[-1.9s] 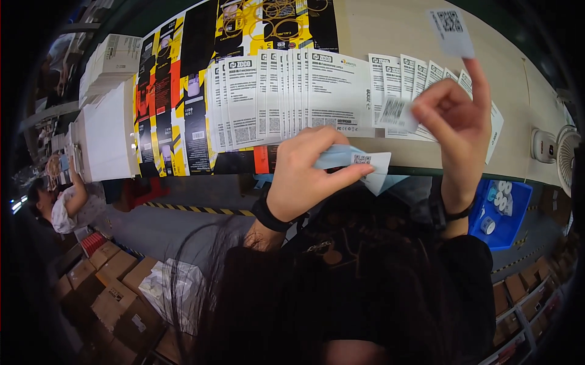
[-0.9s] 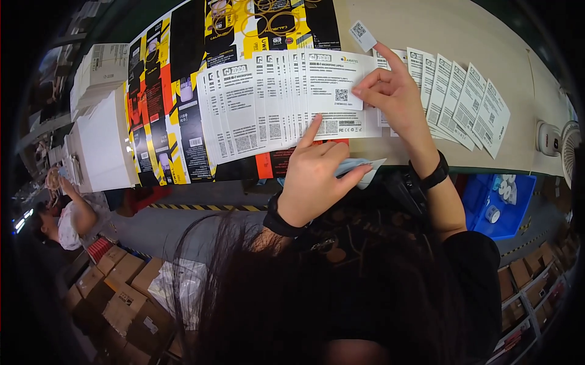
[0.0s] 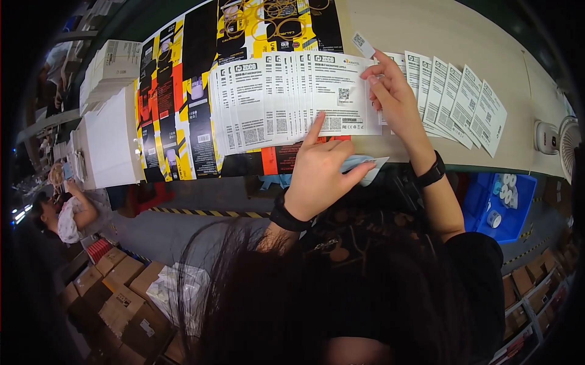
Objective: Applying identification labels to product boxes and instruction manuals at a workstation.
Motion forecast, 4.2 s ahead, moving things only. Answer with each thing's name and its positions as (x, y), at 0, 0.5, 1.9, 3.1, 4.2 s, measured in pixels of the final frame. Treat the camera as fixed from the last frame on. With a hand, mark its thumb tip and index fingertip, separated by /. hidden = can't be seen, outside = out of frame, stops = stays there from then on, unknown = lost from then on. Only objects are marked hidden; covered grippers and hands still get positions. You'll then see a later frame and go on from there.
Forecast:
small QR code sticker: (363, 45) (341, 49) (340, 59) (358, 65) (369, 69)
right hand: (365, 82)/(368, 52) (358, 88)/(351, 55) (362, 89)/(352, 61) (356, 93)/(356, 68) (355, 94)/(363, 69)

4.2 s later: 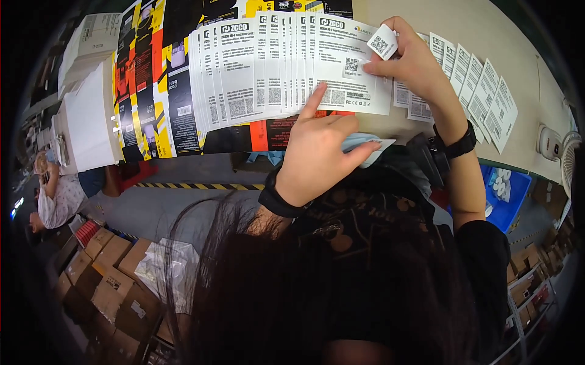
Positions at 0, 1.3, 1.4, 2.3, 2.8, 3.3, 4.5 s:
blue-backed strip of QR labels: (370, 148) (371, 143) (371, 142) (371, 139) (361, 151) (356, 135) (350, 164)
white printed card: (353, 65) (353, 65) (353, 65) (353, 65) (353, 65) (353, 65) (369, 61)
small QR code sticker: (383, 42) (378, 30) (376, 28) (389, 38) (324, 78) (320, 66) hidden
left hand: (376, 144)/(356, 134) (375, 140)/(358, 128) (373, 140)/(356, 129) (375, 136)/(356, 126) (368, 141)/(357, 126) (360, 140)/(355, 128) (349, 160)/(327, 153)
right hand: (365, 67)/(376, 40) (364, 62)/(361, 42) (363, 60)/(360, 41) (365, 56)/(380, 43) (350, 130)/(341, 77) (335, 149)/(331, 77) (353, 118)/(366, 54)

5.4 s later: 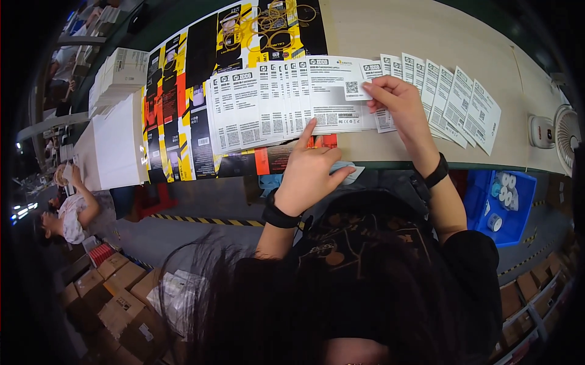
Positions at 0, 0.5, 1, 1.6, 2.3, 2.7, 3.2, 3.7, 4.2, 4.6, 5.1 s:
blue-backed strip of QR labels: (347, 171) (349, 173) (348, 174) (348, 174) (343, 174) (350, 170) (357, 173) (348, 178) (368, 155) (385, 134) (404, 150)
white printed card: (336, 93) (336, 93) (336, 93) (336, 93) (336, 93) (354, 82) (342, 95) (340, 88) (368, 87) stops
small QR code sticker: (356, 89) (342, 93) (341, 94) (339, 95) (337, 93) (339, 94) (342, 96) hidden hidden hidden hidden
left hand: (352, 168)/(336, 162) (352, 172)/(337, 165) (350, 173)/(335, 166) (350, 173)/(334, 167) (348, 170)/(337, 160) (350, 168)/(343, 154) (357, 169)/(348, 155) (350, 175)/(340, 163) (350, 164)/(339, 160) (359, 131)/(355, 126) (380, 135)/(374, 126)
right hand: (366, 87)/(364, 88) (350, 89)/(351, 92) (349, 90)/(349, 91) (340, 96)/(351, 98) (327, 144)/(328, 102) (335, 128)/(342, 86) (341, 131)/(347, 95) (332, 137)/(328, 97) (441, 262)/(371, 162) unknown

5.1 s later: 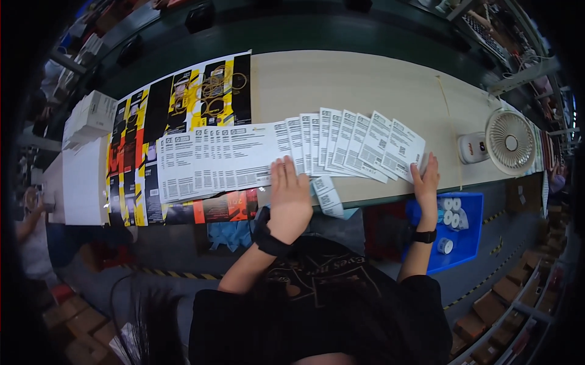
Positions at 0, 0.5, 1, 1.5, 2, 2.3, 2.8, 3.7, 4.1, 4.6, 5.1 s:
blue-backed strip of QR labels: (325, 195) (308, 169) (370, 189) (372, 189) (323, 169) (308, 173) (296, 197) (296, 201) (296, 202) (297, 213) (297, 217)
batch of white printed cards: (364, 144) (340, 146) (372, 141) (364, 155) (355, 71) stops
small QR code sticker: hidden hidden hidden hidden hidden hidden hidden hidden (299, 167) (288, 156) (283, 159)
small QR code sticker: hidden hidden hidden hidden hidden hidden hidden (297, 127) (310, 110) (300, 105) (295, 110)
left hand: (302, 185)/(297, 178) (278, 149)/(287, 145) (350, 171)/(351, 168) (354, 174)/(357, 172) (296, 157)/(300, 153) (279, 166)/(284, 156) (289, 184)/(286, 166) (293, 185)/(285, 182) (291, 191)/(280, 190) (300, 209)/(291, 206) (301, 210)/(286, 211)
right hand: (410, 165)/(429, 152) (346, 163)/(364, 129) (375, 155)/(402, 123) (368, 165)/(383, 135) (361, 58)/(378, 48) (338, 121)/(335, 109) (301, 193)/(304, 190) (296, 188)/(302, 136) (305, 165)/(318, 120) (293, 154)/(304, 117) (288, 156)/(301, 120)

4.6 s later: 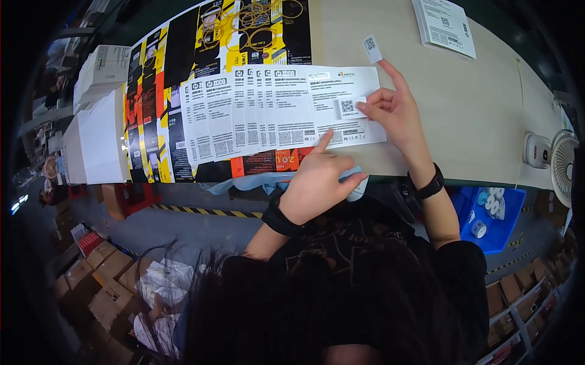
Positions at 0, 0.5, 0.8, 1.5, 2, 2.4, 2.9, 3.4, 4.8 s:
blue-backed strip of QR labels: (356, 181) (356, 186) (355, 186) (249, 168) (333, 191) (333, 192) (333, 191) (333, 190) (318, 192)
white printed card: (293, 106) (293, 106) (293, 106) (293, 106) (293, 106) (293, 106) (293, 106) (293, 106) (308, 101)
small QR code sticker: (351, 108) (345, 111) (341, 109) hidden hidden hidden hidden hidden (402, 112)
small QR code sticker: (372, 48) (366, 54) (361, 64) (347, 96) (310, 108) (310, 109) (309, 108) stops
left hand: (361, 177)/(350, 171) (362, 179)/(344, 177) (362, 179)/(343, 176) (364, 183)/(352, 176) (334, 185)/(318, 179) (334, 185)/(322, 177) (335, 184)/(321, 178) (335, 185)/(325, 175) (319, 185)/(301, 180)
right hand: (359, 108)/(375, 63) (353, 109)/(371, 67) (351, 108)/(363, 65) (363, 97)/(363, 94) (324, 105)/(324, 106) (323, 105)/(323, 105) (323, 105)/(323, 105) (319, 106)/(322, 106) (293, 151)/(273, 117)

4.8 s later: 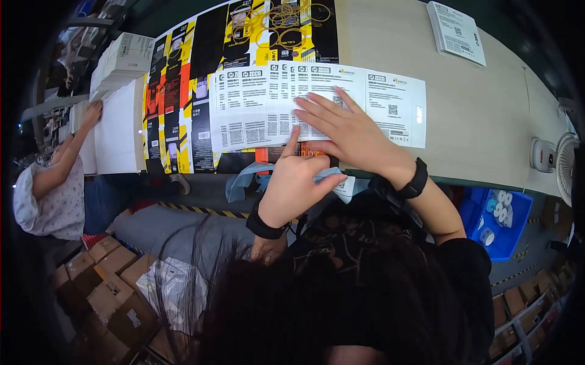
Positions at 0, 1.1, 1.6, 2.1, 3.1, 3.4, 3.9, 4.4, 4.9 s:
blue-backed strip of QR labels: (342, 185) (359, 165) (354, 165) (361, 162) (357, 165) stops
white printed card: (338, 96) (388, 92) stops
small QR code sticker: hidden hidden hidden (350, 144) (376, 110) (347, 104) (337, 106) stops
small QR code sticker: hidden hidden (389, 74) (347, 94) (388, 65) (358, 72) (351, 73) (349, 74) (339, 75)
left hand: (343, 178)/(325, 173) (355, 155)/(352, 122) (353, 156)/(344, 136) (347, 146)/(339, 136) (352, 159)/(331, 150) (354, 167)/(337, 161) stops
right hand: (318, 145)/(302, 111) (364, 151)/(366, 143) (378, 137)/(387, 94) (357, 149)/(359, 99) (379, 107)/(391, 72) (355, 101)/(369, 75) (346, 103)/(361, 77) (345, 103)/(359, 78) (337, 112)/(355, 78)

